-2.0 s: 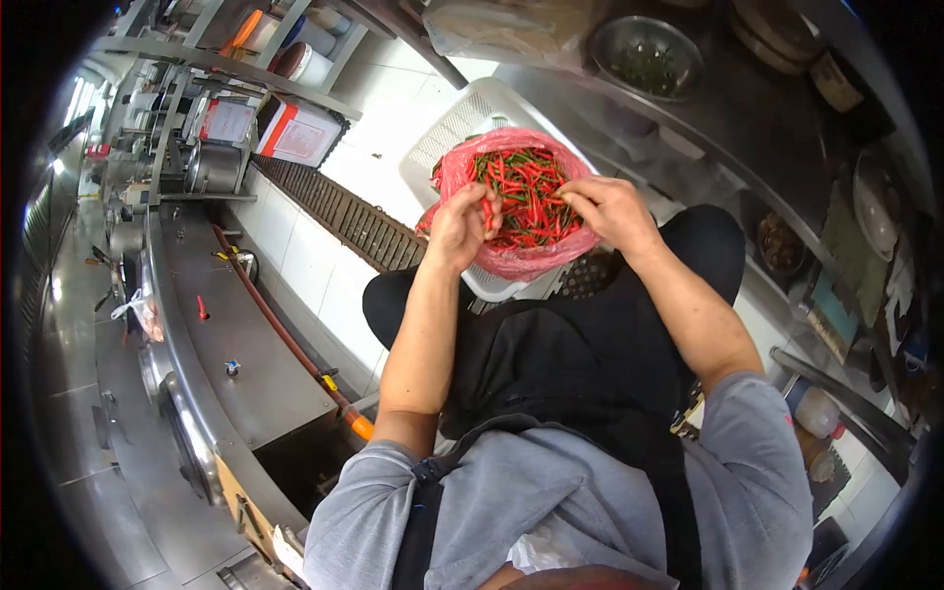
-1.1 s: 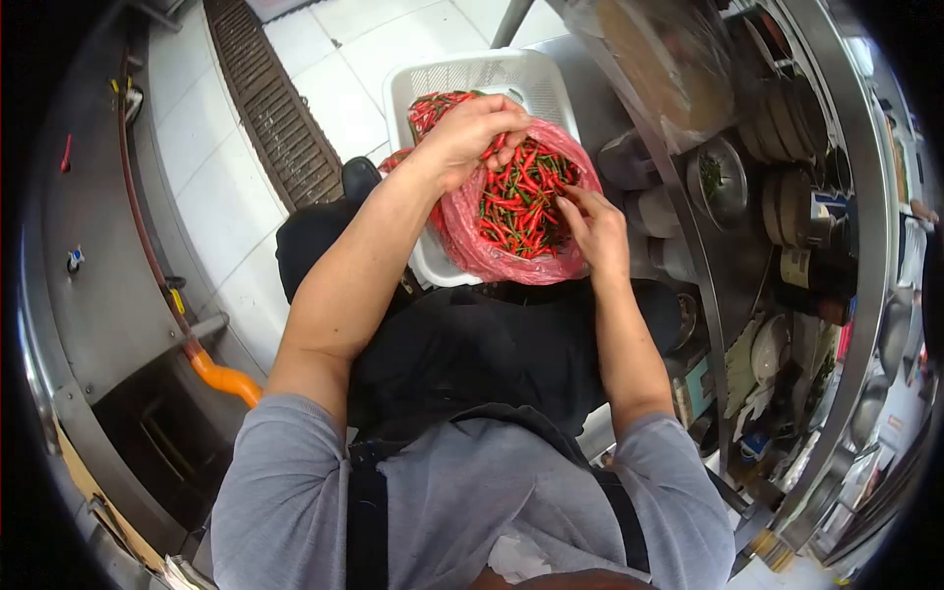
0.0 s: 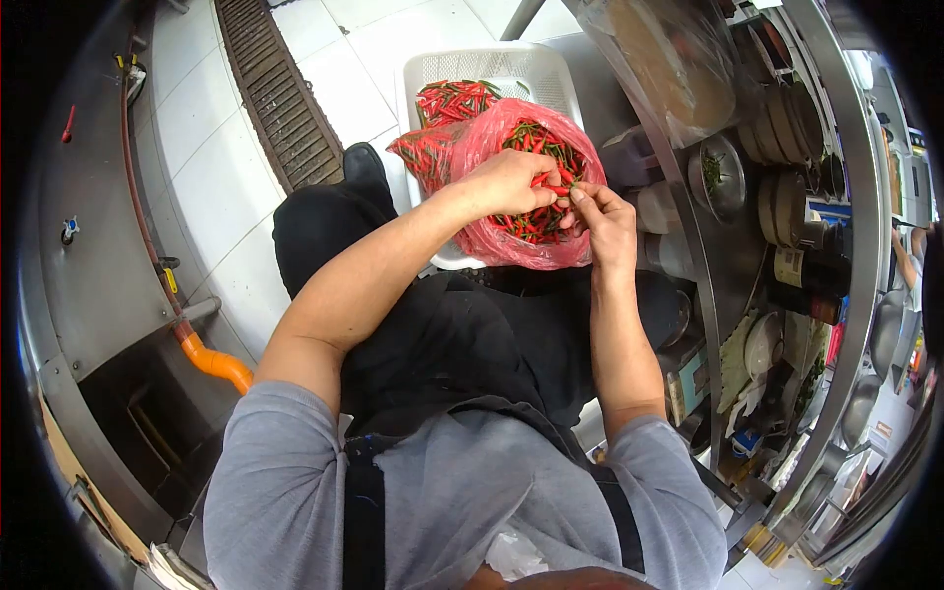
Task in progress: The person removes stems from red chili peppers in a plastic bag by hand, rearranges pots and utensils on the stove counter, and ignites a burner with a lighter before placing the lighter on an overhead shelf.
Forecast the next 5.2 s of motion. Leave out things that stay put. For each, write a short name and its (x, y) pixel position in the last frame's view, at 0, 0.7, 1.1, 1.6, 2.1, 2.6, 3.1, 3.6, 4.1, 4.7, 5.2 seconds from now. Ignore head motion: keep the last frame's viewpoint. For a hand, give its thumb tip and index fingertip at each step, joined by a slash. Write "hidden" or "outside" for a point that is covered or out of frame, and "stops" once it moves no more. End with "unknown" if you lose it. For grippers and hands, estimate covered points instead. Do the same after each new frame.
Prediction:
handful of red chili peppers: (541, 180) (533, 178) (528, 175) (539, 162) (541, 171) (544, 180) (539, 169) (526, 155) (520, 153) (520, 156) (532, 157)
left hand: (553, 196)/(549, 181) (570, 156)/(570, 164) (555, 151)/(561, 154) (567, 166)/(569, 166) (573, 179)/(560, 181) (570, 194)/(560, 196) (570, 175)/(557, 183) (548, 120)/(548, 143) (544, 125)/(540, 134) (548, 138)/(543, 144) (563, 162)/(561, 163)
right hand: (577, 186)/(570, 183) (583, 185)/(574, 179) (584, 190)/(575, 183) (573, 190)/(564, 188) (535, 225)/(527, 212) (612, 187)/(605, 179) (565, 204)/(559, 199) (725, 184)/(730, 176) (574, 196)/(571, 178) (595, 195)/(595, 201) (584, 192)/(576, 192)

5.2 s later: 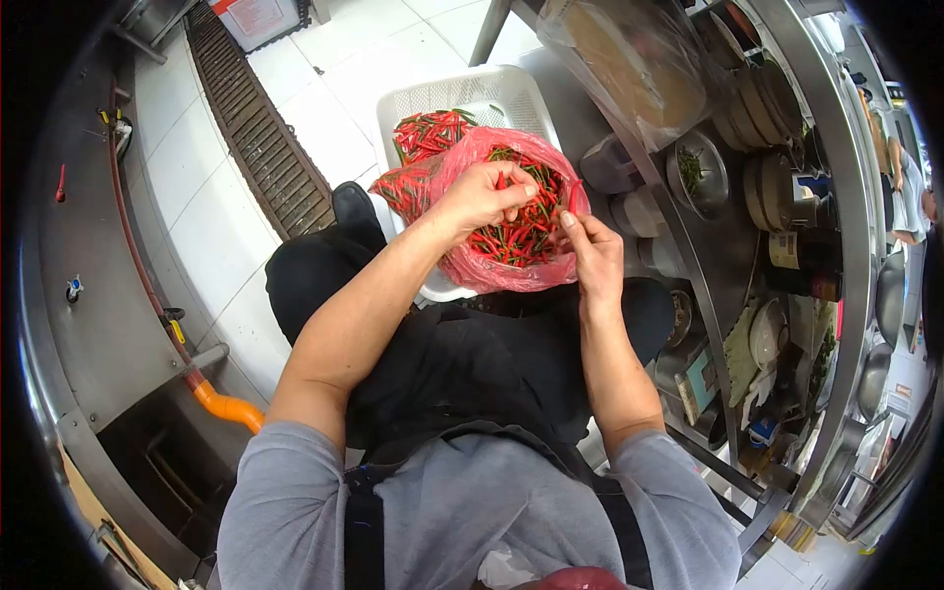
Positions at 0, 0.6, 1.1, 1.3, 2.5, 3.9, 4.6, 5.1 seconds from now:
handful of red chili peppers: (504, 184) (504, 208) (518, 192) (508, 211) hidden hidden hidden hidden
left hand: (536, 185)/(535, 186) (529, 178)/(532, 185) (539, 199)/(544, 195) (535, 199)/(532, 205) (468, 105)/(467, 86) (544, 211)/(542, 207) (564, 206)/(559, 204) (554, 209)/(555, 199)
right hand: (561, 213)/(553, 213) (543, 216)/(536, 215) (547, 219)/(539, 226) (534, 238)/(528, 230) (582, 221)/(583, 214) (562, 217)/(557, 215) (572, 217)/(558, 214) (563, 212)/(549, 212)

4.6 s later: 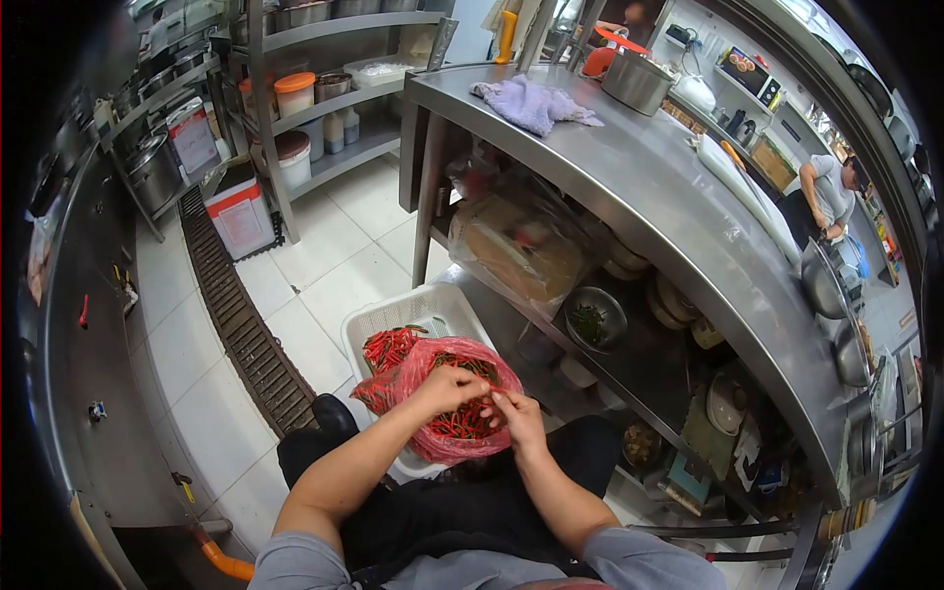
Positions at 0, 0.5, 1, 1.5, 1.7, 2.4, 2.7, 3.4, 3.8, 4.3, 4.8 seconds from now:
left hand: (486, 384)/(485, 383) (482, 388)/(483, 380) (478, 377)/(481, 372) (463, 378)/(473, 366) (479, 385)/(482, 386) (467, 376)/(464, 388) (444, 358)/(444, 360) (392, 322)/(388, 307) (398, 330)/(396, 315) (398, 330)/(396, 313) (408, 337)/(407, 322)
right hand: (497, 390)/(488, 391) (489, 388)/(480, 391) (484, 388)/(482, 390) (484, 391)/(478, 391) (484, 402)/(481, 403) (461, 432)/(457, 429) (517, 394)/(514, 391) (602, 336)/(604, 329) (538, 359)/(539, 349) (431, 383)/(436, 368) (468, 384)/(467, 386)

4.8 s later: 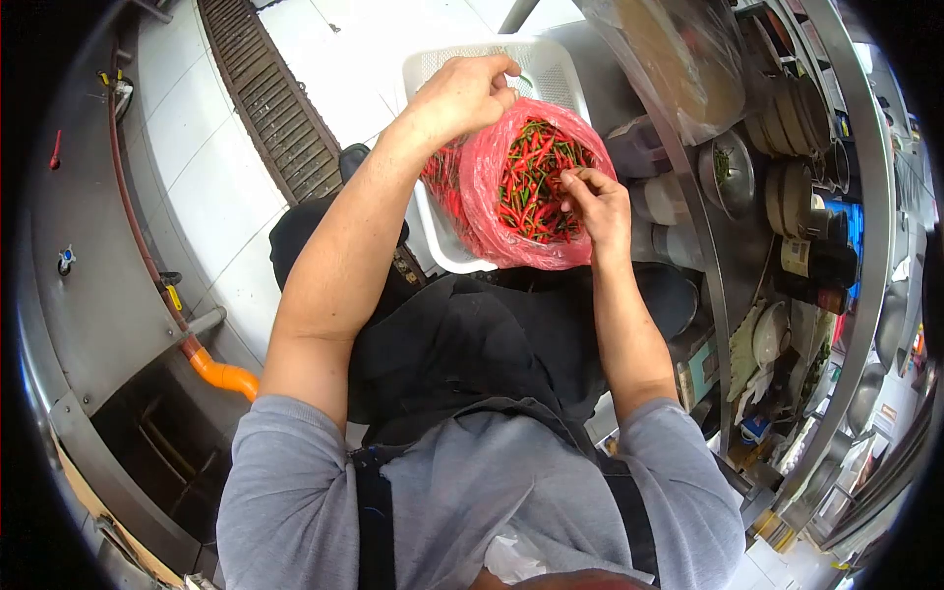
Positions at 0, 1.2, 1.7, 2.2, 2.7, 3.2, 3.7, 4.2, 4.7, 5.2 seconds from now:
left hand: (511, 88)/(512, 67) (563, 149)/(564, 144) (575, 152)/(575, 153) (514, 84)/(516, 78) (500, 83)/(503, 60) (518, 109)/(510, 83) (494, 123)/(504, 89) (488, 116)/(503, 87) (488, 109)/(504, 81) (555, 157)/(565, 148)
right hand: (565, 175)/(561, 177) (570, 175)/(557, 172) (572, 179)/(566, 176) (640, 183)/(637, 174) (735, 190)/(740, 181) (580, 126)/(588, 105) (540, 132)/(533, 111) (546, 142)/(536, 119) (559, 157)/(553, 141) (575, 180)/(573, 187)

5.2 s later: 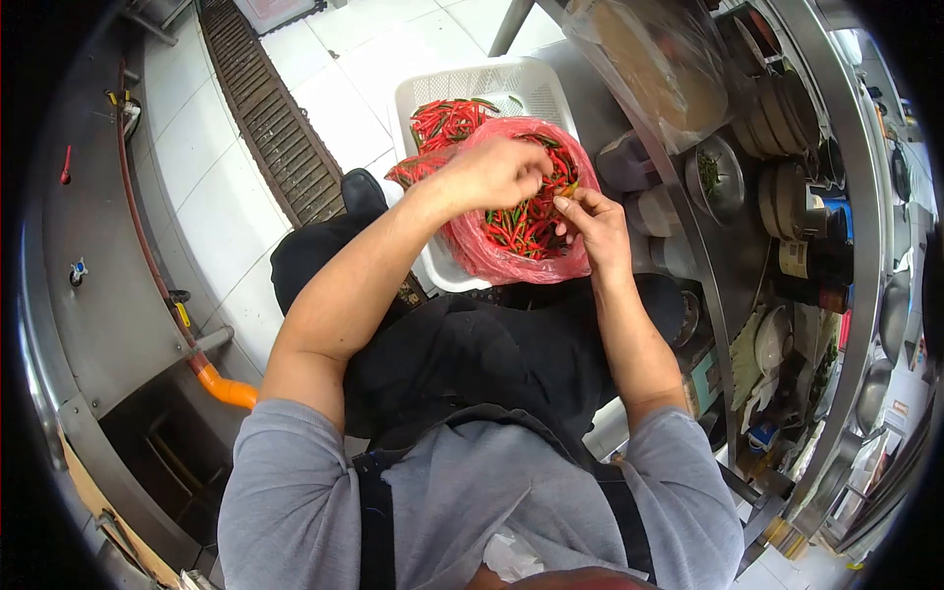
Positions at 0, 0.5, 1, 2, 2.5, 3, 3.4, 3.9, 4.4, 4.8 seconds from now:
left hand: (536, 175)/(546, 166) (545, 184)/(550, 174) (561, 183)/(563, 177) (489, 111)/(490, 83) (490, 113)/(495, 87) (563, 171)/(560, 171) (554, 163)/(551, 165) (545, 164)/(550, 150) (548, 162)/(555, 156) (559, 178)/(565, 173)
right hand: (559, 197)/(558, 204) (582, 193)/(576, 186) (564, 200)/(556, 197) (684, 176)/(691, 160) (552, 161)/(558, 160) (572, 187)/(568, 181) (554, 190)/(550, 186) (558, 189)/(551, 192) (559, 194)/(554, 192) (567, 195)/(564, 196)

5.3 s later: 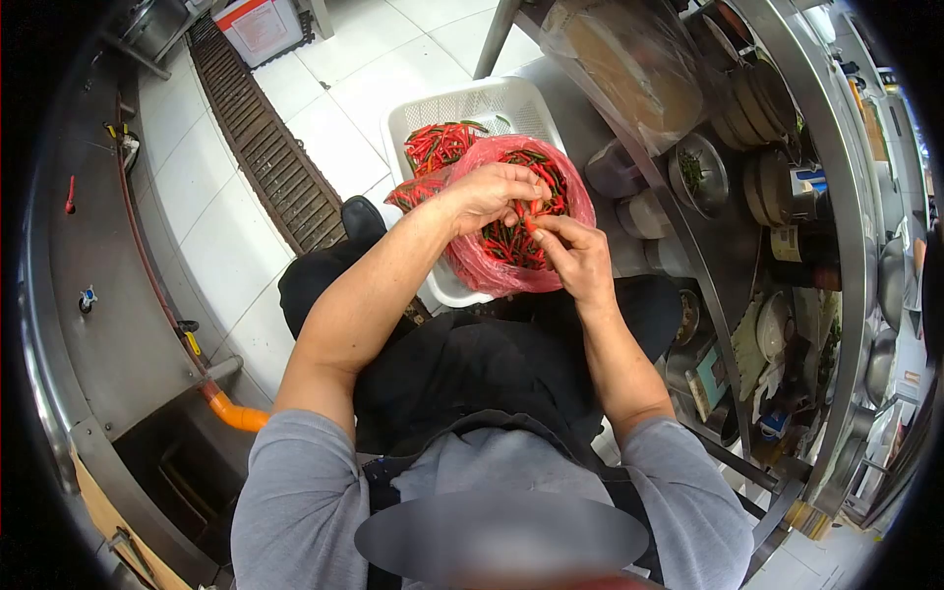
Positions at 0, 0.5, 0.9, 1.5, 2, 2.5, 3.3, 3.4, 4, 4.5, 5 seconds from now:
red chili pepper: hidden hidden hidden hidden hidden hidden (520, 188) (530, 196) (534, 295) (488, 95) hidden
left hand: (542, 187)/(547, 189) (550, 198)/(545, 209) (515, 146)/(515, 157) (501, 140)/(497, 113) (488, 144)/(486, 127) (538, 207)/(543, 182) (527, 184)/(527, 176) (527, 184)/(528, 176) (536, 276)/(536, 275) (490, 107)/(495, 85) (362, 210)/(359, 195)
right hand: (539, 226)/(534, 219) (547, 244)/(543, 233) (671, 204)/(668, 200) (558, 232)/(566, 214) (515, 239)/(521, 227) (558, 199)/(561, 192) (543, 200)/(541, 193) (544, 205)/(542, 194) (566, 331)/(547, 323) (741, 196)/(742, 188) (609, 284)/(611, 265)

